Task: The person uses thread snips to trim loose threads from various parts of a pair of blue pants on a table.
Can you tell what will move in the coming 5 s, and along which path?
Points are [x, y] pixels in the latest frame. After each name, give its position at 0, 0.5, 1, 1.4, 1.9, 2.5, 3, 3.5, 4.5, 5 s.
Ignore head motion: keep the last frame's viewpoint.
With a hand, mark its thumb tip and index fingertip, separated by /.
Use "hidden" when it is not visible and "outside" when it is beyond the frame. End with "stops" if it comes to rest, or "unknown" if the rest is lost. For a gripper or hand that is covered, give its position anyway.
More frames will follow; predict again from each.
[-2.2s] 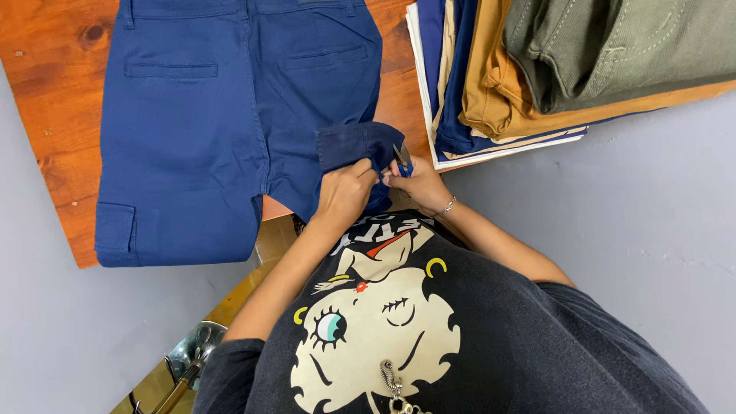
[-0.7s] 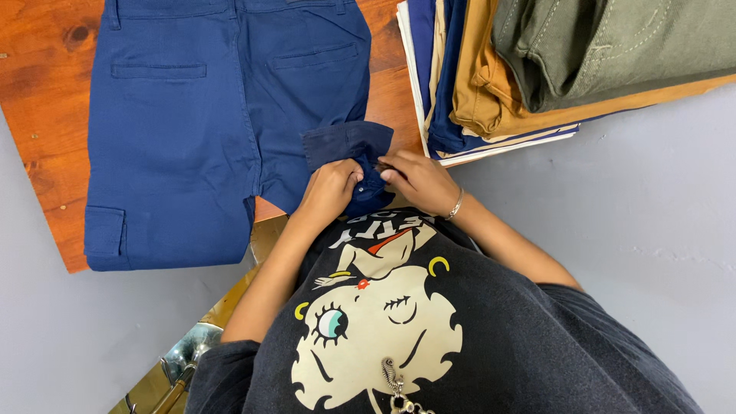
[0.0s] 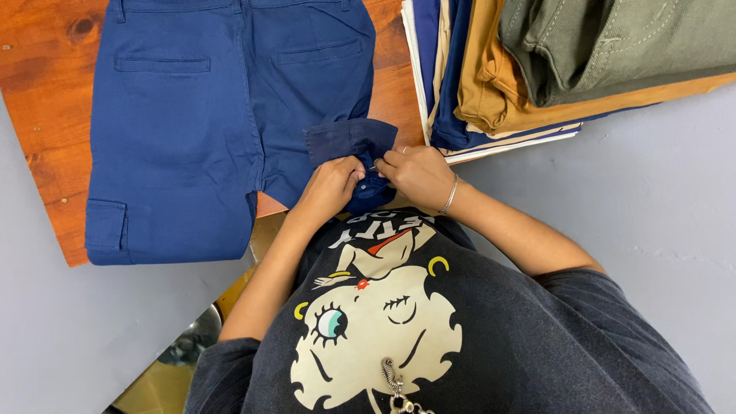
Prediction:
left hand: [362, 176]/[362, 180] [363, 175]/[361, 180] [363, 179]/[361, 183] [362, 186]/[358, 190] [357, 180]/[356, 184] [355, 183]/[359, 184] [354, 189]/[361, 185] [360, 180]/[366, 181] stops
right hand: [381, 175]/[380, 170] [377, 182]/[380, 177] [379, 183]/[382, 180] [382, 182]/[385, 179] [381, 186]/[383, 180] [383, 187]/[384, 180] [379, 186]/[381, 180] [382, 186]/[385, 179] [376, 189]/[374, 183] [376, 189]/[377, 187]

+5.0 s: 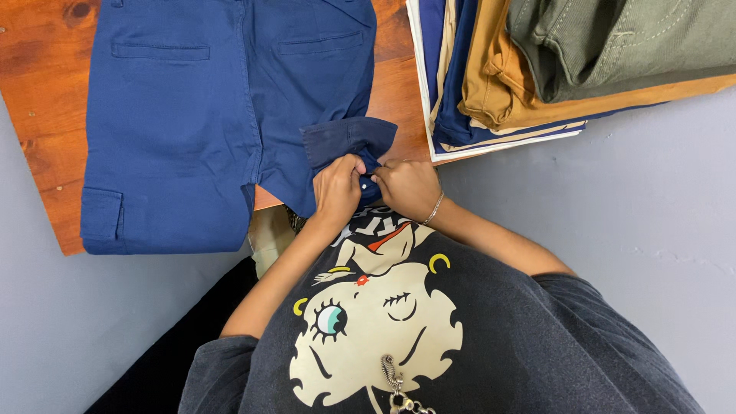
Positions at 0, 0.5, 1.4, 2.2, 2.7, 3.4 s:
blue cargo pants: [235, 113] [237, 109] [227, 113] [235, 118] [252, 115] [190, 121]
blue thread snips: [373, 176] [418, 170] [395, 170] [411, 196] [406, 203] [391, 193]
left hand: [355, 173]/[361, 175] [273, 217]/[279, 223] [350, 172]/[338, 150] [387, 216]/[380, 221] [395, 142]/[373, 95] [163, 94]/[165, 64]
right hand: [377, 184]/[378, 182] [400, 182]/[412, 179] [378, 171]/[384, 174] [404, 186]/[402, 196] [400, 194]/[405, 205] [369, 192]/[386, 200]

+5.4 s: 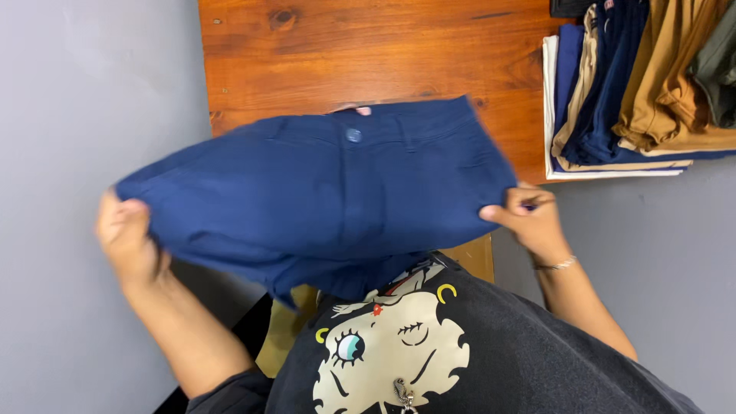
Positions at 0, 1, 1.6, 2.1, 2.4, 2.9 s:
blue cargo pants: [328, 201] [329, 128] [332, 145] [337, 152] stops
blue thread snips: [530, 206] hidden [352, 179] [378, 183] [430, 198] [387, 196]
left hand: [140, 204]/[138, 205] [209, 161]/[185, 148] [331, 183]/[334, 175] [361, 201]/[351, 181] [331, 199]/[340, 194] [327, 155]/[327, 149]
right hand: [481, 215]/[529, 222] [443, 62]/[439, 67] [346, 192]/[360, 186] [364, 191]/[379, 198] [430, 213]/[444, 212] [383, 203]/[381, 201]

